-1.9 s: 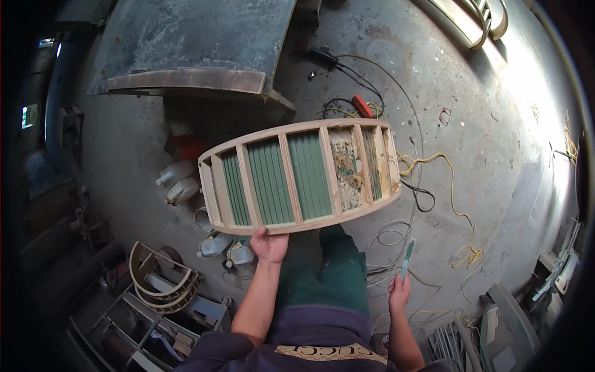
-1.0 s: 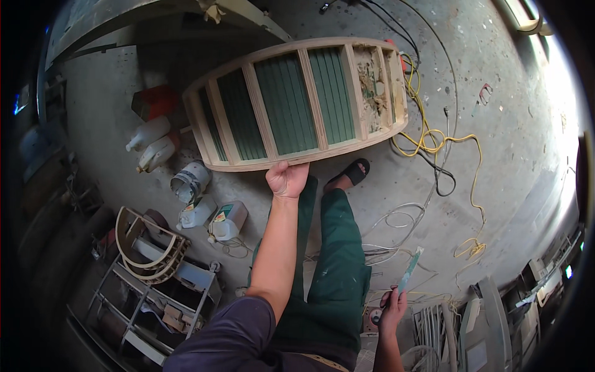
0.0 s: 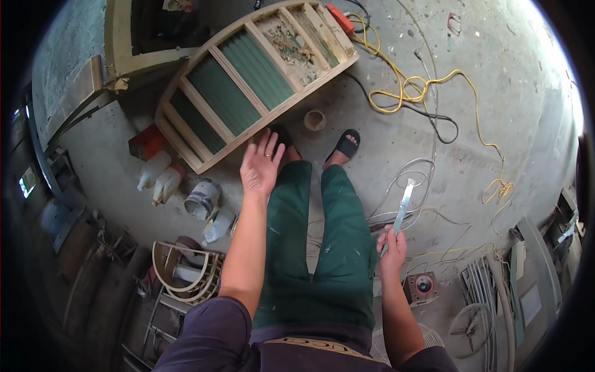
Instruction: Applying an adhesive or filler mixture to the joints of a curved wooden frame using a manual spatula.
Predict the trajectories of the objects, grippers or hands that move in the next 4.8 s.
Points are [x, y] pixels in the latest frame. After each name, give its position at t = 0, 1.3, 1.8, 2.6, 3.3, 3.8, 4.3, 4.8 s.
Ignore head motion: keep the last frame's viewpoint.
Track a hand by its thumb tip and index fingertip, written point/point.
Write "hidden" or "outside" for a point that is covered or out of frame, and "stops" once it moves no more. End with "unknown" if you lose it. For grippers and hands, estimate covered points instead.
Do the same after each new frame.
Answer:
long green spatula: [402, 210] [365, 177] [395, 241] [292, 227] [346, 209] [296, 95] [260, 69] [239, 66]
clear plastic cup of beige filler: [315, 120] [312, 143] [316, 219] [245, 203] [268, 164] [222, 152] [189, 126] [185, 126]
left hand: [252, 147]/[256, 130] [317, 154]/[308, 131] [316, 220]/[308, 175] [262, 205]/[259, 154] [279, 187]/[266, 124] [243, 170]/[222, 128] [210, 148]/[193, 111] [204, 145]/[192, 117]
right hand: [392, 229]/[386, 228] [363, 201]/[367, 191] [420, 269]/[421, 251] [321, 250]/[323, 245] [377, 240]/[365, 225] [325, 124]/[318, 110] [265, 88]/[271, 78] [237, 96]/[243, 77]

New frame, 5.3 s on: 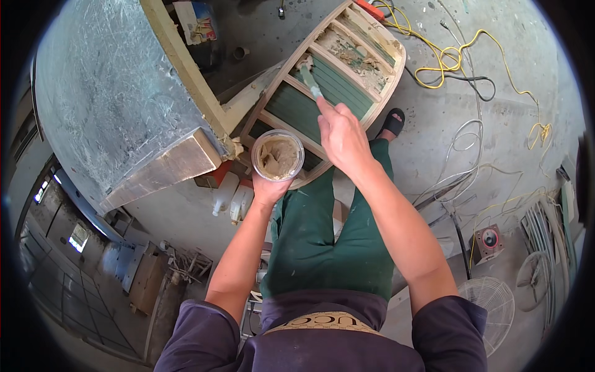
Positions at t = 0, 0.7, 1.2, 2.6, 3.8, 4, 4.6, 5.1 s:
long green spatula: [314, 88] [336, 87] [329, 81] [336, 91] [338, 69] [336, 65] [343, 85] [338, 78]
clear plastic cup of beige filler: [278, 156] [278, 159] [287, 160] [288, 160] [291, 160] [290, 161] [299, 160] [296, 160]
left hand: [298, 166]/[274, 143] [298, 169]/[273, 143] [304, 171]/[281, 145] [304, 170]/[283, 144] [304, 173]/[283, 144] [302, 175]/[283, 145] [316, 176]/[286, 138] [310, 174]/[286, 139]
right hand: [327, 118]/[323, 99] [369, 107]/[354, 94] [350, 98]/[342, 87] [367, 108]/[345, 96] [373, 85]/[350, 74] [373, 79]/[348, 70] [359, 109]/[349, 93] [360, 102]/[348, 85]

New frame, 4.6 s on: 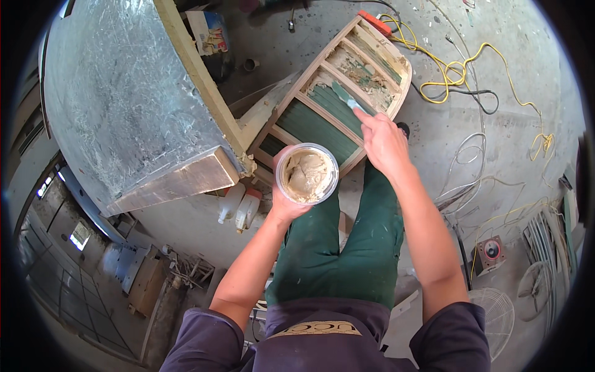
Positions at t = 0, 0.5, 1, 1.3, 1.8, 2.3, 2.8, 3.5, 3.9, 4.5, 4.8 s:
long green spatula: [351, 101] [346, 95] [329, 100] [348, 101] [346, 99] [398, 137] [377, 170] [382, 184] [407, 177] [392, 138] [393, 131]
clear plastic cup of beige filler: [307, 174] [303, 174] [304, 174] [302, 175] [305, 170] [320, 160] [341, 164] [347, 165] [338, 154] [317, 168] [318, 169]
left hand: [323, 190]/[294, 152] [317, 188]/[294, 153] [318, 191]/[295, 157] [318, 192]/[292, 156] [325, 187]/[292, 145] [334, 176]/[315, 141] [344, 174]/[336, 139] [354, 179]/[343, 138] [350, 170]/[331, 130] [334, 177]/[319, 156] [332, 176]/[320, 158]
right hand: [366, 126]/[356, 109] [367, 119]/[355, 102] [357, 121]/[344, 106] [370, 121]/[355, 108] [372, 122]/[358, 107] [425, 171]/[415, 144] [406, 186]/[400, 176] [412, 188]/[393, 185] [436, 186]/[413, 181] [416, 146]/[404, 139] [418, 134]/[406, 123]

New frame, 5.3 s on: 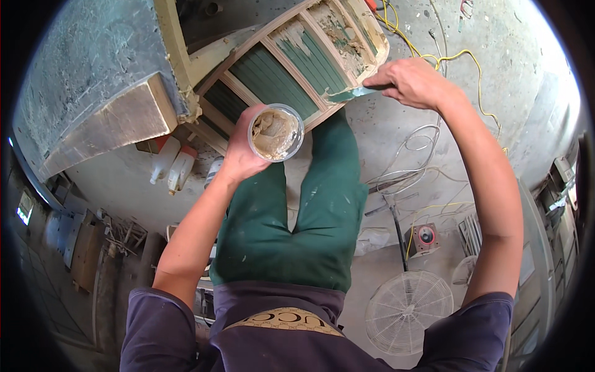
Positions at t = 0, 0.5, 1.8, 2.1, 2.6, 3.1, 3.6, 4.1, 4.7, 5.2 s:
long green spatula: [355, 92] [355, 81] [372, 100] [361, 104] [342, 112] [343, 110] [341, 109] [370, 89] [359, 99] [342, 109]
clear plastic cup of beige filler: [276, 133] [285, 132] [272, 132] [275, 133] [273, 131] [266, 128] [257, 128] [252, 133] [256, 127] [269, 127]
left hand: [288, 143]/[275, 119] [298, 146]/[273, 109] [289, 147]/[258, 107] [292, 147]/[260, 106] [293, 146]/[259, 104] [287, 144]/[251, 104] [279, 145]/[246, 102] [272, 149]/[236, 107] [279, 147]/[244, 102] [288, 143]/[254, 100]
right hand: [386, 91]/[371, 81] [379, 77]/[374, 71] [387, 109]/[386, 99] [380, 114]/[380, 107] [357, 126]/[361, 131] [347, 129]/[348, 124] [365, 131]/[354, 116] [401, 100]/[383, 95] [371, 115]/[367, 106] [355, 123]/[352, 128]

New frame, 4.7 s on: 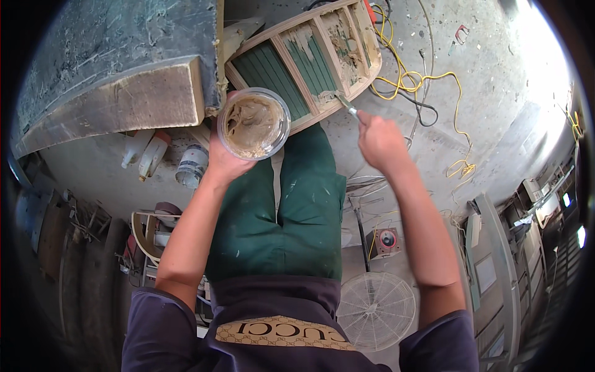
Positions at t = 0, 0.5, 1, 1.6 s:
long green spatula: [351, 108] [334, 116] [326, 126] [327, 147]
clear plastic cup of beige filler: [254, 124] [267, 126] [272, 123] [295, 131]
left hand: [274, 146]/[245, 96] [283, 143]/[256, 96] [283, 138]/[266, 101] [297, 144]/[294, 104]
right hand: [360, 125]/[357, 115] [345, 130]/[340, 134] [337, 143]/[336, 144] [360, 166]/[357, 162]

